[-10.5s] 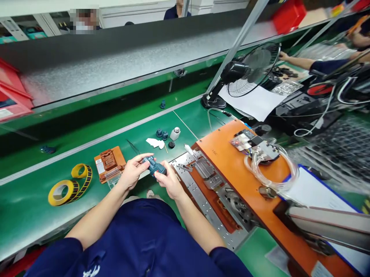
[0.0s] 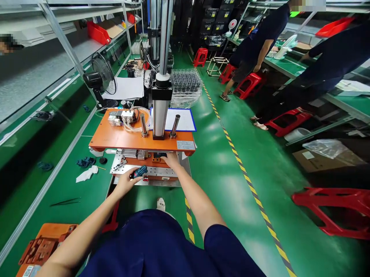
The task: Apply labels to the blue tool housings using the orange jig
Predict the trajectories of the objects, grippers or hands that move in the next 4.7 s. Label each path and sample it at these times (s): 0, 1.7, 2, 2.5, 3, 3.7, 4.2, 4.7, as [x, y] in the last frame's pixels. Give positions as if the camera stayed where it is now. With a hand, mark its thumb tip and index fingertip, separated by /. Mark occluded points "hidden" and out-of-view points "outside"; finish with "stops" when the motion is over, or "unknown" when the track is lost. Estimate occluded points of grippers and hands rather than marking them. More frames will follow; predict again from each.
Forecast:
blue tool housing: [139, 172] hidden [15, 267] outside outside stops
blue tool housing: [45, 165] [45, 165] [45, 165] [45, 165] [45, 165] [51, 239] [57, 251] [56, 246]
left hand: [141, 176]/[139, 169] [121, 217]/[119, 203] [35, 255]/[29, 252] outside outside [9, 274]/[28, 256] [22, 276]/[31, 267] [65, 269]/[66, 271]

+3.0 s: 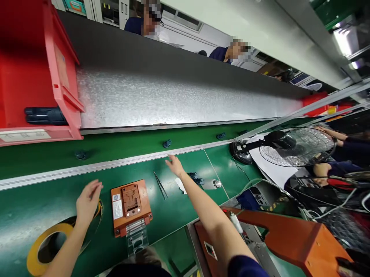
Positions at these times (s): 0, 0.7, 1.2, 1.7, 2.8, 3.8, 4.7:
blue tool housing: [167, 144] [139, 196] [138, 219] [132, 200] stops
black tweezers: [160, 185] [160, 185] [160, 185] [160, 185] [158, 184] [154, 180] [133, 186]
yellow label roll: [51, 246] [51, 246] [51, 246] [51, 246] [55, 244] [62, 244] [57, 247]
clear hinged jig lid: [138, 239] [138, 239] [138, 239] [140, 244] [135, 211] stops
left hand: [101, 186]/[100, 182] [131, 209]/[139, 209] [133, 227]/[133, 218] [133, 253]/[126, 244] [86, 228]/[85, 217] [93, 197]/[88, 195] [102, 195]/[95, 194]
right hand: [167, 161]/[168, 156] [150, 199]/[147, 195] [142, 238]/[137, 207] [132, 218]/[127, 192] [156, 191]/[160, 186] [150, 186]/[150, 183] [123, 194]/[126, 191]

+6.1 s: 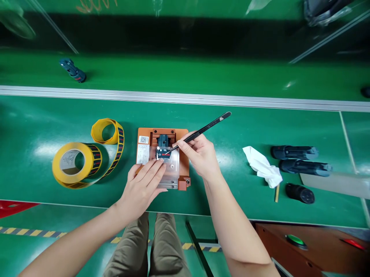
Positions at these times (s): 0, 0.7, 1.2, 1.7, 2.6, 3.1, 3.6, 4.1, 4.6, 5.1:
blue tool housing: [163, 146] [163, 146] [163, 146] [162, 148] [136, 215] hidden hidden hidden hidden hidden
black tweezers: [199, 133] [244, 133] [202, 136] [200, 146] [200, 146] [200, 146] hidden hidden hidden hidden
clear hinged jig lid: [165, 165] [165, 163] [163, 200] [163, 198] [158, 204] [154, 207] [154, 207] [154, 207] [154, 207] hidden
left hand: [164, 186]/[168, 167] [169, 175]/[161, 144] [152, 216]/[161, 212] [154, 202]/[150, 183] [154, 212]/[151, 181] unknown
right hand: [179, 142]/[181, 141] [215, 137]/[216, 135] [192, 158]/[189, 145] [169, 161]/[158, 156] unknown

